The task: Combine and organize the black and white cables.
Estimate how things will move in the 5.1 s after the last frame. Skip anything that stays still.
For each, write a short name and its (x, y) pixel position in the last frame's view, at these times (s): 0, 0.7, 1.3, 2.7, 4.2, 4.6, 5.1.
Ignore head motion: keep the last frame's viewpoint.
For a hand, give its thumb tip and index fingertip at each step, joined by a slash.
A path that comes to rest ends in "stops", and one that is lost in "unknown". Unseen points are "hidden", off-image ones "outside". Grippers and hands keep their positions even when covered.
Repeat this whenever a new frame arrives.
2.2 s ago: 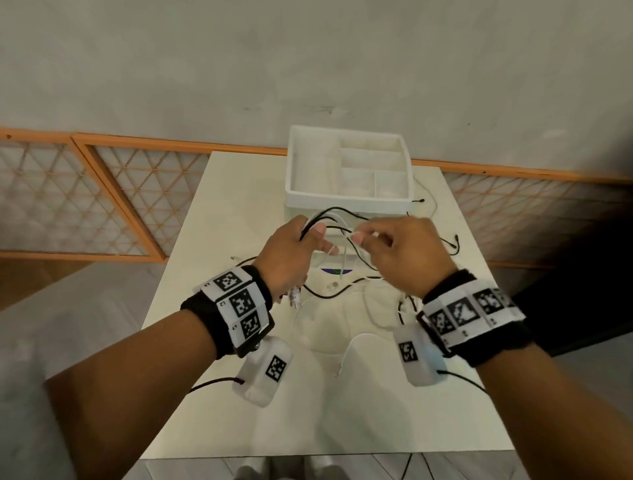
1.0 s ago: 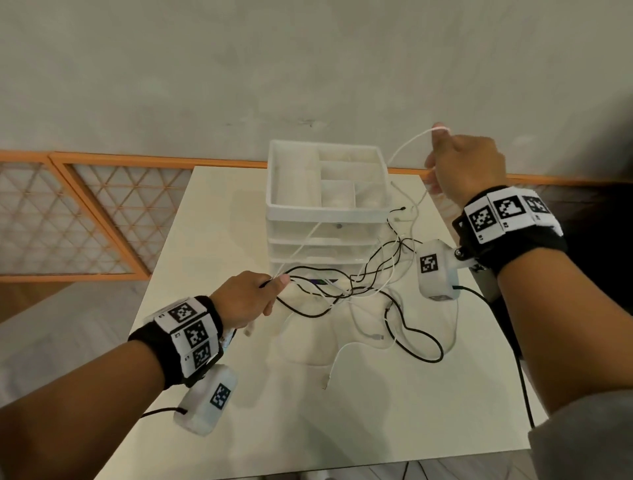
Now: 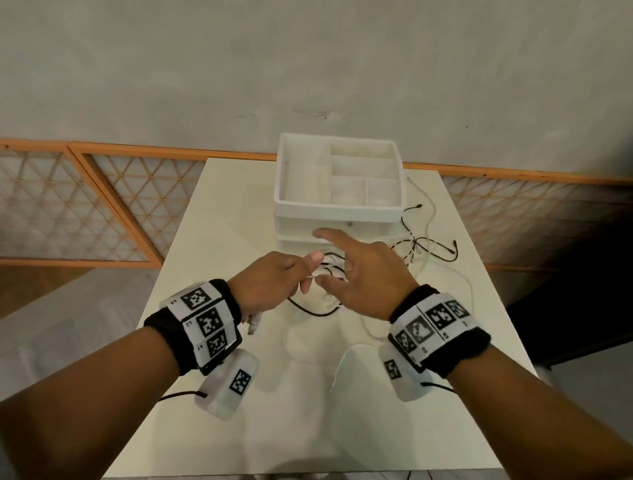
bundle of black and white cables: (331, 269) (339, 288) (350, 283) (349, 258) (357, 268) (351, 266) (335, 260)
left hand: (320, 249)/(303, 291) (273, 324)/(265, 341) (273, 282)/(266, 311) (274, 229)/(248, 251) (289, 262)/(277, 288) (289, 275)/(288, 281) (312, 253)/(308, 268)
right hand: (322, 275)/(316, 237) (383, 279)/(378, 262) (316, 370)/(322, 364) (420, 275)/(429, 293) (373, 328)/(384, 311) (335, 303)/(340, 309) (309, 293)/(345, 267)

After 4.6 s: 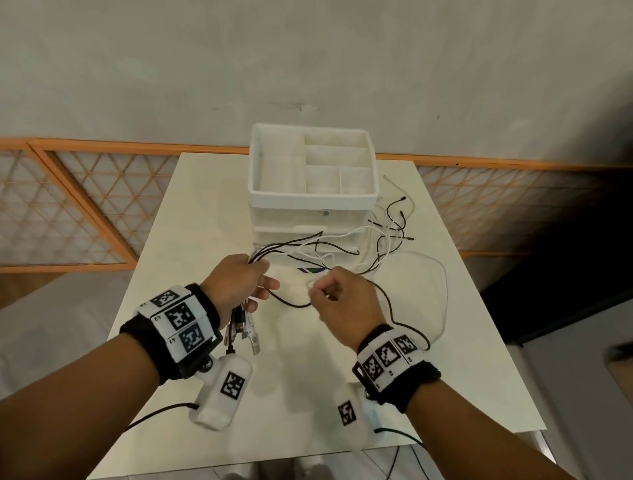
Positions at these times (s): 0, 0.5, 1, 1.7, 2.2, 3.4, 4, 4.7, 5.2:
bundle of black and white cables: (326, 251) (309, 245) (310, 233) (308, 245) (309, 243) (295, 252) (286, 234) (313, 233) (347, 182)
left hand: (266, 264)/(265, 269) (286, 239)/(283, 255) (235, 200)/(235, 219) (221, 225)/(219, 242) (233, 229)/(231, 243) (220, 240)/(206, 257) (259, 225)/(265, 236) (304, 213)/(292, 229) (239, 174)/(239, 221)
right hand: (312, 289)/(317, 294) (284, 278)/(319, 252) (389, 286)/(397, 295) (434, 92)/(422, 110) (454, 108)/(440, 120) (282, 306)/(284, 310) (320, 220)/(316, 234) (313, 264)/(332, 279) (449, 193)/(441, 198)

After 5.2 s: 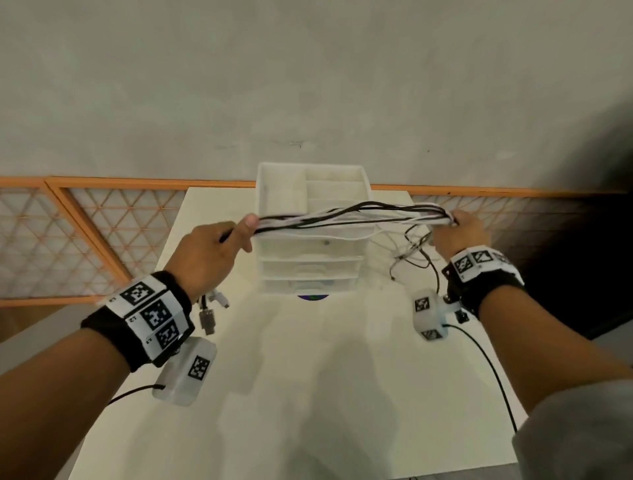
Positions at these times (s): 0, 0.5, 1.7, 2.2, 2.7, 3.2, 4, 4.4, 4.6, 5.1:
bundle of black and white cables: (346, 215) (341, 309) (320, 291) (327, 255) (335, 268) (319, 278) (308, 252) (329, 283) (326, 276) (333, 289)
left hand: (250, 210)/(249, 252) (258, 277)/(260, 298) (243, 240)/(230, 270) (221, 222)/(230, 236) (285, 260)/(265, 272) (258, 221)/(257, 236) (270, 219)/(259, 220) (251, 245)/(248, 266) (238, 219)/(239, 236) (252, 218)/(250, 253)
right hand: (440, 222)/(433, 227) (399, 324)/(405, 298) (393, 316)/(397, 317) (426, 277)/(424, 269) (425, 211)/(430, 201) (402, 344)/(416, 304) (368, 304)/(370, 313) (442, 237)/(438, 220) (450, 311)/(451, 309) (456, 252)/(456, 253)

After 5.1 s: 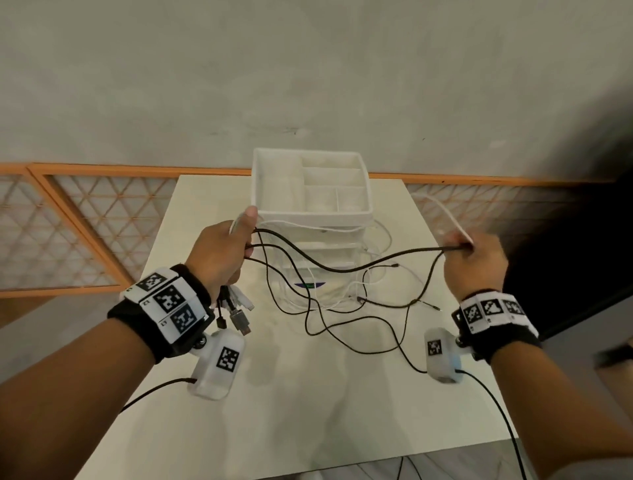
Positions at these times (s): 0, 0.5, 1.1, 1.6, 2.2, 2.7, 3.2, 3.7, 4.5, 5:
bundle of black and white cables: (331, 275) (315, 288) (310, 280) (317, 261) (311, 250) (303, 251) (308, 244) (303, 235) (319, 233) (329, 247)
left hand: (250, 204)/(248, 239) (307, 233)/(291, 258) (311, 259)/(303, 267) (307, 221)/(309, 238) (252, 169)/(263, 202) (243, 166)/(231, 196) (297, 173)/(301, 211) (284, 186)/(276, 221) (243, 256)/(250, 289) (355, 190)/(342, 202)
right hand: (453, 238)/(453, 239) (326, 226)/(311, 190) (323, 269)/(318, 264) (346, 280)/(340, 279) (415, 247)/(418, 247) (474, 192)/(471, 189) (288, 261)/(320, 163) (300, 249)/(299, 210) (386, 209)/(372, 202) (355, 210)/(328, 208)

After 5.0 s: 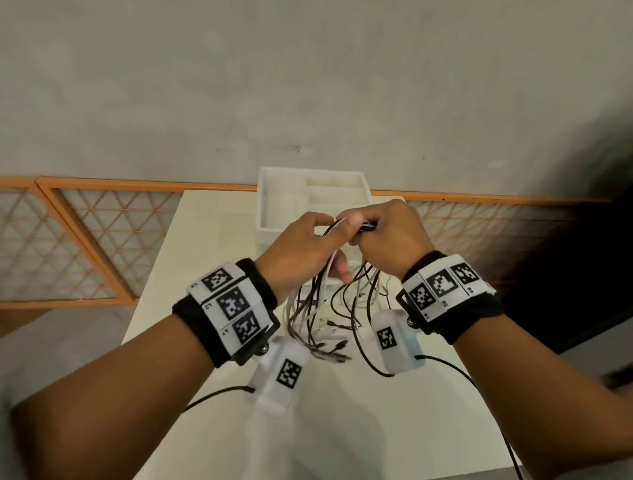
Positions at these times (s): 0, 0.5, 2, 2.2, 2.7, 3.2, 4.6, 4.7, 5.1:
bundle of black and white cables: (334, 267) (344, 225) (292, 233) (300, 235) (300, 248) (294, 236) (302, 230) (307, 232) (308, 228)
left hand: (361, 213)/(347, 223) (291, 204)/(292, 239) (239, 166)/(229, 201) (259, 168)/(248, 212) (257, 193)/(240, 235) (260, 176)/(261, 199) (248, 166)/(242, 206) (257, 165)/(247, 205) (239, 160)/(245, 201)
right hand: (360, 231)/(334, 229) (383, 229)/(400, 235) (409, 304)/(414, 320) (399, 313)/(409, 331) (416, 238)/(445, 277) (388, 301)/(394, 302) (377, 318)/(403, 325) (378, 313)/(408, 331) (424, 281)/(427, 296)

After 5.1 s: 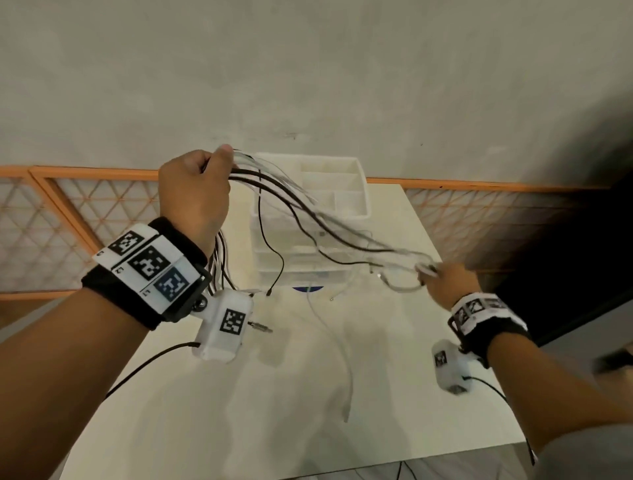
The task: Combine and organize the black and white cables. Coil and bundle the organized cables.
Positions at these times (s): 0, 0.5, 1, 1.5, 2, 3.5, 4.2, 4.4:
bundle of black and white cables: (302, 213) (317, 228) (309, 234) (324, 251) (313, 250) (295, 213) (292, 231) (294, 223)
left hand: (229, 143)/(236, 184) (231, 188)/(224, 222) (249, 183)/(239, 215) (247, 219)/(233, 244) (254, 200)/(242, 228) (258, 134)/(247, 182) (249, 170)/(248, 204) (239, 149)/(234, 188)
right hand: (419, 266)/(422, 282) (475, 216)/(449, 235) (423, 263)/(415, 270) (458, 241)/(460, 233) (441, 265)/(425, 268) (357, 293)/(371, 304) (424, 235)/(421, 251) (418, 285)/(429, 290)

